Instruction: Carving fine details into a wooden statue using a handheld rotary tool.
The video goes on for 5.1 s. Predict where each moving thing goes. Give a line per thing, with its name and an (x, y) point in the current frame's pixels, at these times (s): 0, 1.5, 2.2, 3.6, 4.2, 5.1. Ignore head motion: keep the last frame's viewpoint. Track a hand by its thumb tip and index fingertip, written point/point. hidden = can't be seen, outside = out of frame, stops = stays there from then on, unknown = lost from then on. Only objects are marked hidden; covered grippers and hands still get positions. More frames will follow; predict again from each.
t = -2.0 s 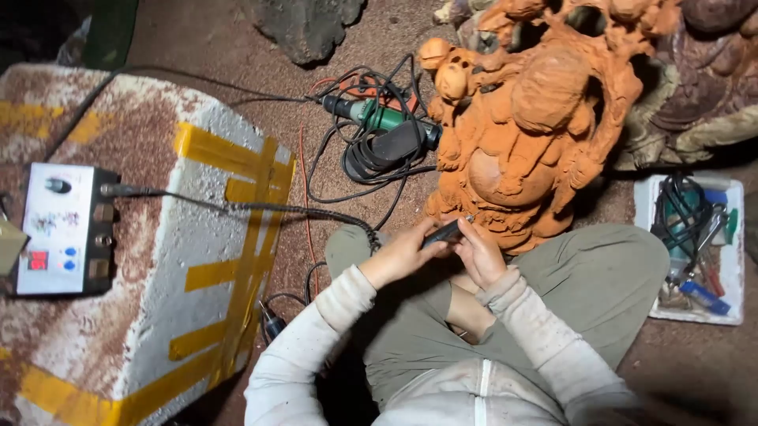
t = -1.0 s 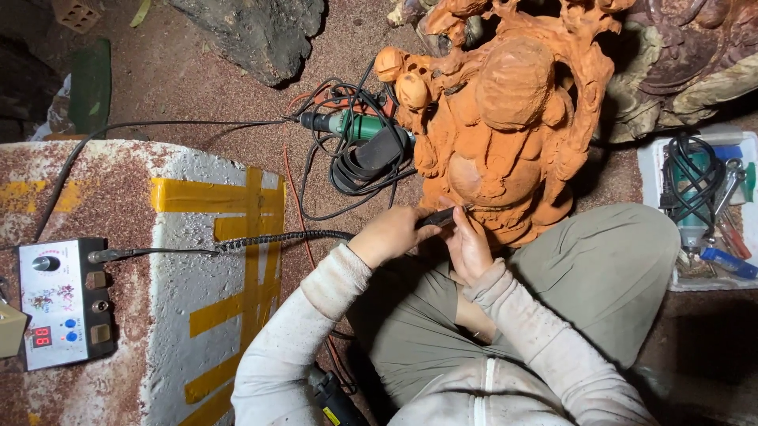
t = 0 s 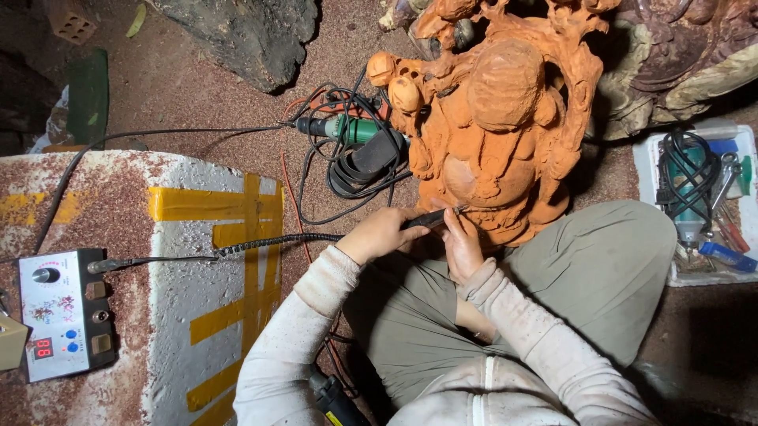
black pen-style rotary carving tool: (422, 220) (417, 223) (422, 225) (423, 222) (429, 227) (435, 235)
left hand: (427, 234)/(422, 223) (414, 236)/(417, 219) (421, 235)/(421, 215) (431, 228)/(429, 209) (433, 236)/(431, 216) (442, 247)/(436, 225)
right hand: (444, 205)/(435, 198) (433, 208)/(427, 209) (435, 209)/(437, 216) (435, 203)/(439, 204) (441, 210)/(443, 221) (447, 214)/(440, 222)

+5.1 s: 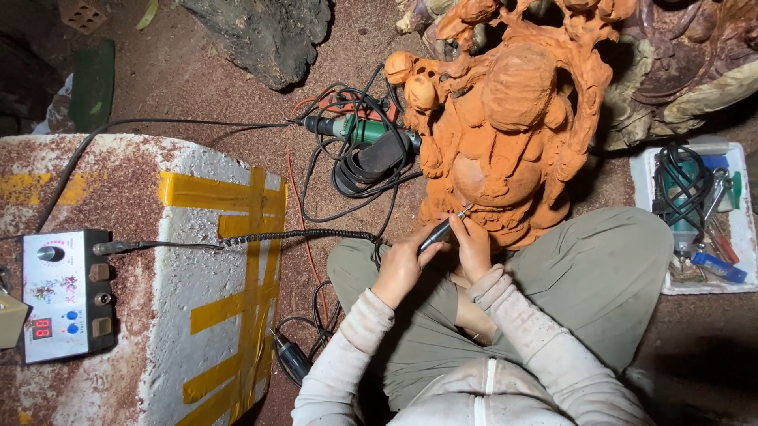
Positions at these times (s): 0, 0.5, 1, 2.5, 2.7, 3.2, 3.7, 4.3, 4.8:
black pen-style rotary carving tool: (437, 234) (437, 248) (442, 252) (436, 230) (438, 229) (438, 230) (439, 229) (437, 252) (445, 240)
left hand: (444, 246)/(439, 224) (440, 259)/(437, 243) (436, 264)/(439, 250) (429, 242)/(428, 218) (430, 244)/(428, 222) (430, 245)/(428, 220) (433, 247)/(431, 219) (435, 261)/(430, 232) (441, 254)/(438, 225)
right hand: (449, 215)/(442, 223) (445, 228)/(440, 231) (446, 227)/(443, 231) (459, 209)/(444, 215) (458, 210)/(444, 217) (458, 209)/(448, 216) (457, 209)/(446, 217) (443, 228)/(448, 238) (453, 214)/(458, 227)

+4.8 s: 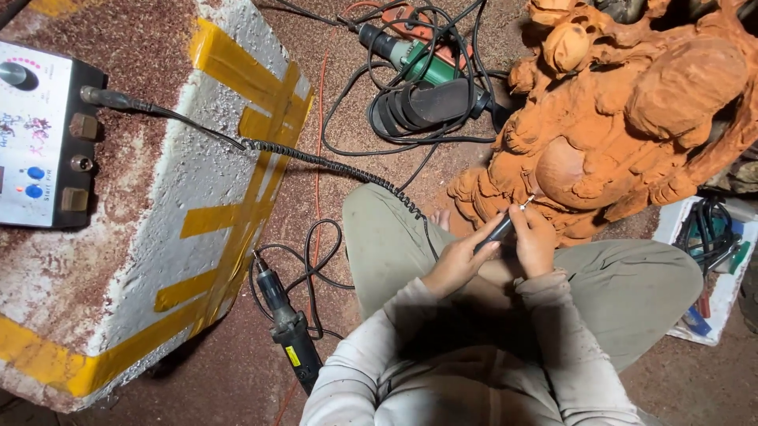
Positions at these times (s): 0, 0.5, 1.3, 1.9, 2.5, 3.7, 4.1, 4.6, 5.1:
black pen-style rotary carving tool: (496, 232) (493, 231) (487, 210) (487, 208) (484, 207) (491, 199) (484, 218) (498, 239) (499, 240)
left hand: (496, 248)/(504, 217) (495, 243)/(505, 210) (482, 222)/(497, 197) (482, 219)/(499, 194) (480, 218)/(497, 193) (480, 209)/(500, 187) (477, 230)/(495, 207) (503, 253)/(513, 220) (499, 255)/(507, 226)
right hand: (511, 207)/(506, 220) (511, 208)/(507, 225) (509, 195)/(504, 216) (513, 195)/(507, 216) (510, 193)/(504, 211) (515, 186)/(507, 195) (508, 206)/(497, 215) (517, 217)/(502, 218) (520, 216)/(504, 219)

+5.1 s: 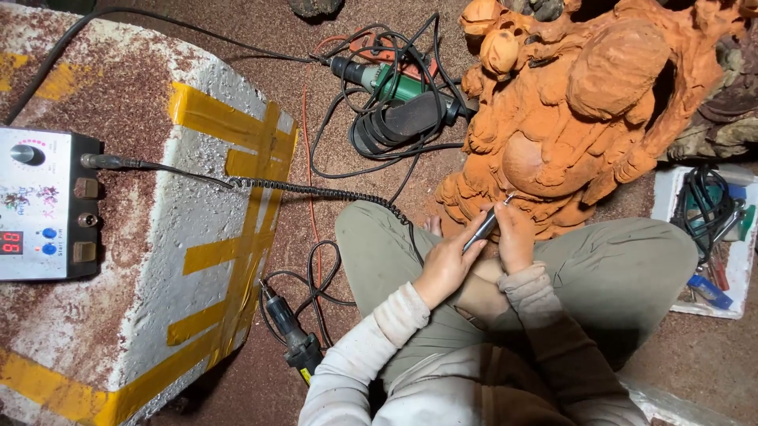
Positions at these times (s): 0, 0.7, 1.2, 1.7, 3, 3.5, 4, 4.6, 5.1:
black pen-style rotary carving tool: (481, 231) (480, 228) (480, 225) (473, 221) (475, 237) (484, 231) (485, 223) (485, 211) (475, 202)
left hand: (481, 245)/(484, 216) (482, 243)/(484, 213) (481, 237)/(486, 211) (473, 233)/(480, 210) (474, 250)/(477, 221) (481, 245)/(483, 218) (479, 232)/(484, 202) (476, 223)/(485, 194) (462, 215)/(476, 189)
right hand: (498, 204)/(485, 210) (495, 206)/(488, 221) (497, 199)/(485, 216) (493, 197)/(483, 208) (484, 210)/(481, 223) (495, 203)/(490, 212) (501, 197)/(501, 220) (506, 190)/(505, 200) (499, 186)/(498, 197)

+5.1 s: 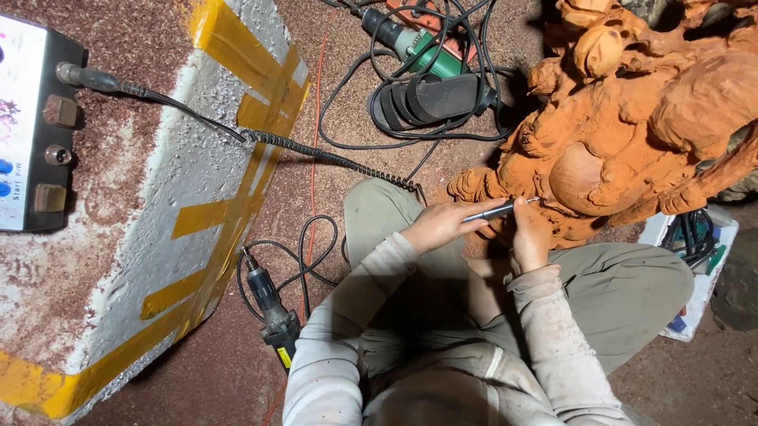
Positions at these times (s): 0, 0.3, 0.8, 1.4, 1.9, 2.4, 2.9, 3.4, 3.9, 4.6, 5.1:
black pen-style rotary carving tool: (491, 212) (493, 211) (496, 210) (493, 217) (496, 214) (495, 221) (500, 241) (502, 239) (494, 240) (496, 223) (499, 226)
left hand: (483, 224)/(503, 200) (481, 221)/(501, 199) (484, 220)/(506, 197) (483, 228)/(500, 203) (489, 227)/(505, 201) (489, 235)/(505, 209) (502, 254)/(510, 224) (502, 249)/(507, 222) (500, 255)/(508, 228) (500, 241)/(510, 217) (503, 246)/(518, 220)
right hand: (515, 200)/(509, 210) (520, 201)/(510, 211) (522, 197)/(512, 211) (514, 202)/(509, 212) (520, 198)/(514, 206) (519, 204)/(514, 211) (518, 216)/(511, 230) (521, 213)/(512, 221) (511, 218)/(501, 221) (522, 208)/(508, 200) (523, 214)/(510, 203)

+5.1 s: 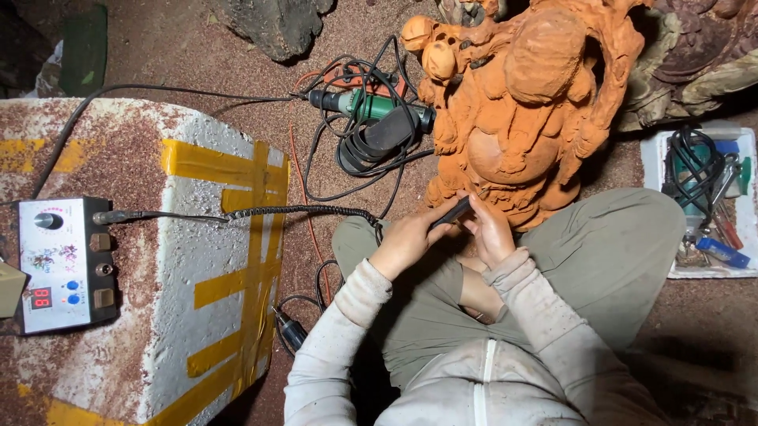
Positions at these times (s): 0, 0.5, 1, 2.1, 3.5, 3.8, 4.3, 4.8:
black pen-style rotary carving tool: (450, 214) (458, 234) (455, 225) (449, 209) (461, 223) (466, 259) (489, 267) (504, 268)
left hand: (446, 228)/(456, 202) (462, 248)/(463, 217) (460, 237)/(455, 209) (456, 217)/(449, 192) (459, 239)/(457, 212) (469, 273)/(466, 240) (492, 284)/(486, 251) (517, 280)/(506, 244)
right hand: (472, 196)/(463, 191) (470, 209)/(466, 218) (462, 200)/(463, 218) (456, 186)/(459, 193) (471, 197)/(467, 210) (470, 234)/(468, 250) (488, 240)/(485, 248) (502, 240)/(498, 243)

